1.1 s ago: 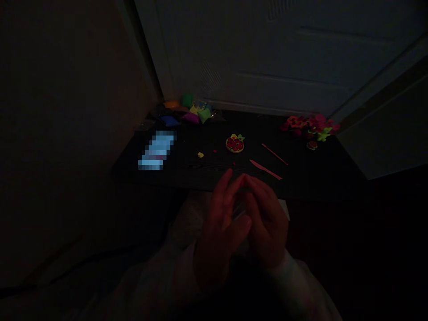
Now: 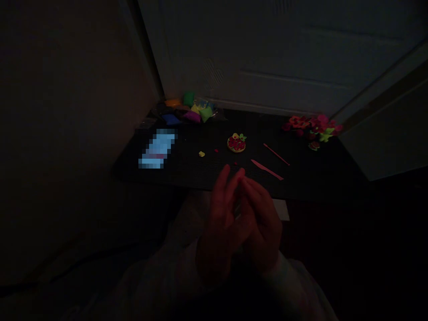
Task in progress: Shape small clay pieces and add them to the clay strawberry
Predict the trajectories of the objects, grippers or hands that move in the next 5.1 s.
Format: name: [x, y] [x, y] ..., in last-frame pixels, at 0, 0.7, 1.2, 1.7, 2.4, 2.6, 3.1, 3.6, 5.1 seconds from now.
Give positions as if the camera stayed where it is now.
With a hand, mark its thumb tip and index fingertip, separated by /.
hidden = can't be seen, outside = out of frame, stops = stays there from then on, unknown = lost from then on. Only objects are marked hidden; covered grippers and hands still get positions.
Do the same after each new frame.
red clay piece: [241, 177] [248, 185] [246, 186] [242, 202] [247, 213] [251, 217] [250, 215] [251, 210] [236, 170]
left hand: [250, 202]/[228, 168] [256, 218]/[234, 175] [256, 220]/[233, 176] [239, 200]/[243, 196] [243, 214]/[243, 212] [247, 224]/[247, 219] [246, 220]/[250, 217] [246, 220]/[246, 206] [233, 175]/[232, 159]
right hand: [245, 204]/[242, 182] [248, 192]/[248, 190] [245, 195]/[244, 186] [242, 206]/[245, 198] [246, 219]/[243, 213] [250, 220]/[247, 216] [249, 221]/[248, 215] [251, 216]/[251, 215] [238, 174]/[236, 175]

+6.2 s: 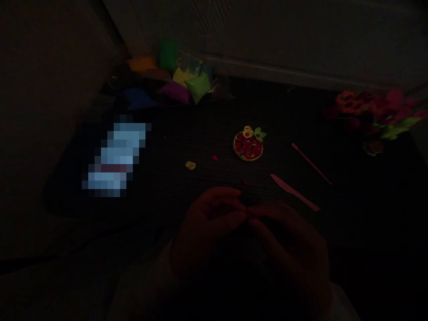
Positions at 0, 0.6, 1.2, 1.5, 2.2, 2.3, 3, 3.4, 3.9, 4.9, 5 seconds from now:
red clay piece: [247, 213] [235, 199] [254, 218] [259, 228] [265, 237] [265, 237] [261, 240] [260, 239] [261, 238] [257, 232] [255, 224]
left hand: [246, 216]/[237, 195] [234, 203]/[226, 183] [248, 220]/[236, 199] [252, 232]/[241, 211] [256, 238]/[248, 221] [256, 237]/[247, 221] [252, 239]/[242, 220] [252, 238]/[242, 216] [252, 239]/[246, 221] [249, 230]/[254, 231] [246, 223]/[250, 223]
right hand: [251, 227]/[247, 220] [248, 188]/[244, 184] [260, 225]/[260, 216] [264, 235]/[263, 226] [268, 242]/[266, 235] [265, 240]/[265, 233] [259, 240]/[263, 239] [259, 240]/[265, 241] [259, 240]/[265, 241] [254, 235]/[259, 235] [252, 229]/[255, 229]

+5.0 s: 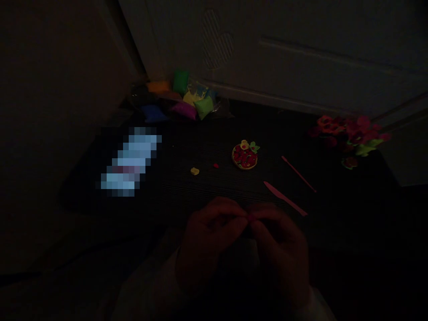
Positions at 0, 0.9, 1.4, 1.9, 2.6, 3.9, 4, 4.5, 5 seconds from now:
red clay piece: [250, 218] [248, 189] [257, 164] [252, 164] stops
left hand: [243, 219]/[246, 216] [244, 192]/[246, 187] [237, 182]/[241, 184] [218, 178]/[227, 175] [214, 179]/[222, 175] [243, 170]/[244, 133] [243, 170]/[244, 133] [243, 166]/[245, 134] [244, 166]/[245, 136]
right hand: [248, 222]/[250, 220] [251, 194]/[249, 185] [260, 166]/[259, 164] [254, 166]/[254, 165] [253, 166]/[254, 164] [261, 174]/[252, 166] [261, 173]/[252, 166] [258, 174]/[251, 166] [259, 174]/[250, 163]

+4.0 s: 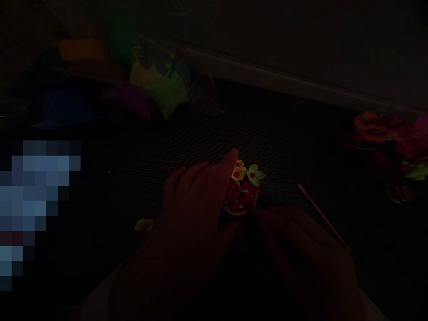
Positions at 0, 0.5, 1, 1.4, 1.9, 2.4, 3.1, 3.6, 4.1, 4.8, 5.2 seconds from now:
flat yellow clay piece: [143, 225] [143, 225] [143, 225] [143, 225] [143, 225] [143, 225] [145, 246] hidden hidden [189, 256] [160, 235]
left hand: [235, 215]/[239, 156] [236, 209]/[241, 157] [237, 210]/[241, 160] [236, 210]/[242, 161] [238, 211]/[243, 160] [242, 210]/[243, 159] [151, 247]/[162, 240] [225, 292]/[230, 294] [225, 293]/[230, 300] [192, 259]/[191, 236] [160, 237]/[170, 224]

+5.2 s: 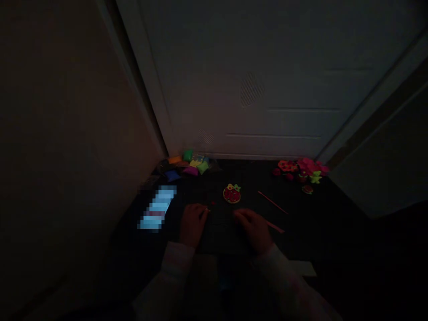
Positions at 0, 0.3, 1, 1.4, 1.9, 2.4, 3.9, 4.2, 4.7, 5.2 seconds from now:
left hand: [207, 209]/[210, 208] [208, 209]/[209, 205] [205, 208]/[207, 205] [206, 209]/[207, 205] [206, 210]/[207, 204] [209, 213]/[211, 206] [230, 223]/[235, 223] [228, 221]/[229, 221] stops
right hand: [235, 213]/[233, 215] [233, 215]/[234, 215] [233, 214]/[237, 216] [238, 210]/[235, 210] [237, 214]/[235, 215] [232, 223]/[233, 225] [229, 223]/[232, 217] [229, 224]/[228, 215] [230, 221]/[227, 217] [229, 221]/[225, 217]

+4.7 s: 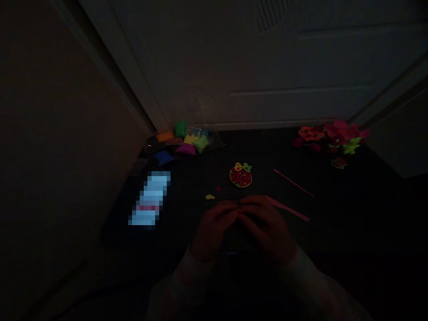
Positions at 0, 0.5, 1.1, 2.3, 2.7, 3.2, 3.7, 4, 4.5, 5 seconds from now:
left hand: [237, 212]/[239, 209] [235, 212]/[237, 212] [236, 211]/[238, 211] [235, 209]/[238, 209] [228, 209]/[229, 208] [209, 186]/[212, 184] [207, 187]/[208, 181] [203, 189]/[205, 184] stops
right hand: [240, 216]/[236, 212] [240, 215]/[233, 211] [240, 214]/[237, 211] [248, 209]/[246, 210] [244, 212]/[248, 213] [250, 205]/[243, 197] [251, 215]/[246, 213] [256, 226]/[250, 210] [261, 235]/[255, 215] [257, 241]/[250, 217]

